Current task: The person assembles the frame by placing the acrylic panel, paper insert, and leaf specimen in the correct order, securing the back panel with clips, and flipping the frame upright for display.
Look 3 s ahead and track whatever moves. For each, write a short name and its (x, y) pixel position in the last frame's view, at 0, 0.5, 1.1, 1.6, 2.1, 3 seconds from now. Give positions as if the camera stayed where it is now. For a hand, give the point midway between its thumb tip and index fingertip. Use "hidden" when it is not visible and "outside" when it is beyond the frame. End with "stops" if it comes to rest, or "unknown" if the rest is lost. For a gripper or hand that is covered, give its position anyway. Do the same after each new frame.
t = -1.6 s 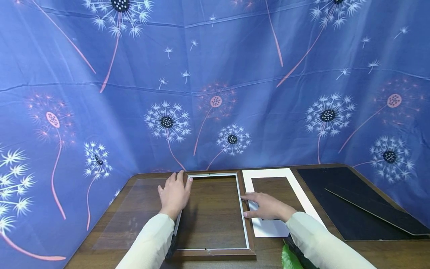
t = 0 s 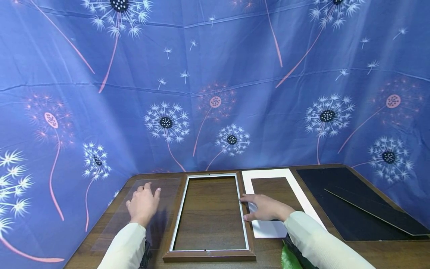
left hand: (156, 189) (149, 194) (132, 204) (119, 216) (119, 224) (113, 229)

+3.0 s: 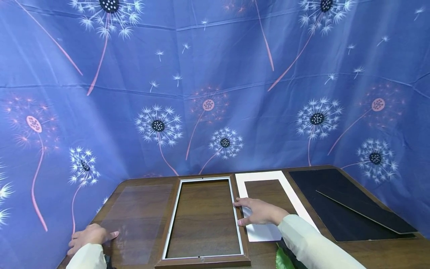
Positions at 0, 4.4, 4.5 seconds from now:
clear acrylic panel: (136, 221) (146, 193) (149, 192)
left hand: (101, 238) (112, 198) (116, 198)

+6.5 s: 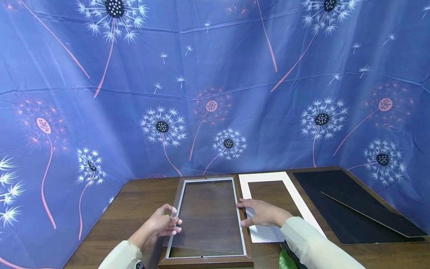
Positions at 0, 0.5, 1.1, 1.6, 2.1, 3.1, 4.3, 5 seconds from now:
left hand: (180, 218) (181, 220) (181, 223) (182, 224) (182, 226) (181, 230) (183, 222) (178, 222)

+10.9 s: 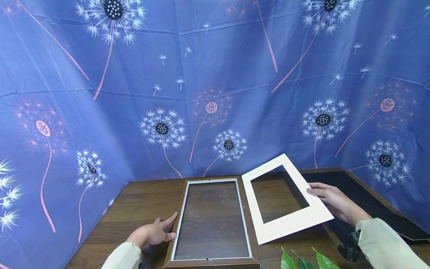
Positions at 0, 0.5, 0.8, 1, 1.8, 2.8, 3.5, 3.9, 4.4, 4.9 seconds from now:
white paper mat insert: (280, 197) (286, 190) (282, 189) (273, 190) (245, 201) (233, 206) (221, 209) (218, 210) stops
right hand: (314, 188) (319, 181) (318, 180) (309, 183) (276, 193) (263, 199) (253, 205) (249, 209) (249, 214) (250, 213)

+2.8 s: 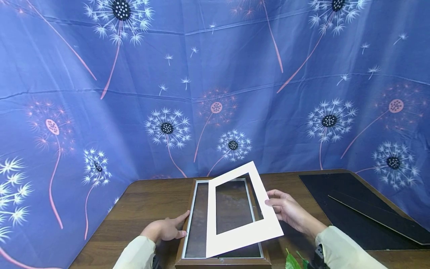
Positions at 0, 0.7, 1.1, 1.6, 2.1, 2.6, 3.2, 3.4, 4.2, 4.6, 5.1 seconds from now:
white paper mat insert: (237, 206) (225, 209) (222, 210) (221, 212) (222, 213) (221, 214) (222, 215) (222, 216) (226, 215) (229, 215) (231, 216)
brown wooden picture frame: (223, 220) (223, 220) (223, 220) (223, 220) (223, 220) (223, 220) (223, 220) (223, 220) (227, 219) (230, 219) (232, 220)
right hand: (268, 200) (258, 206) (254, 210) (254, 215) (254, 214) (253, 217) stops

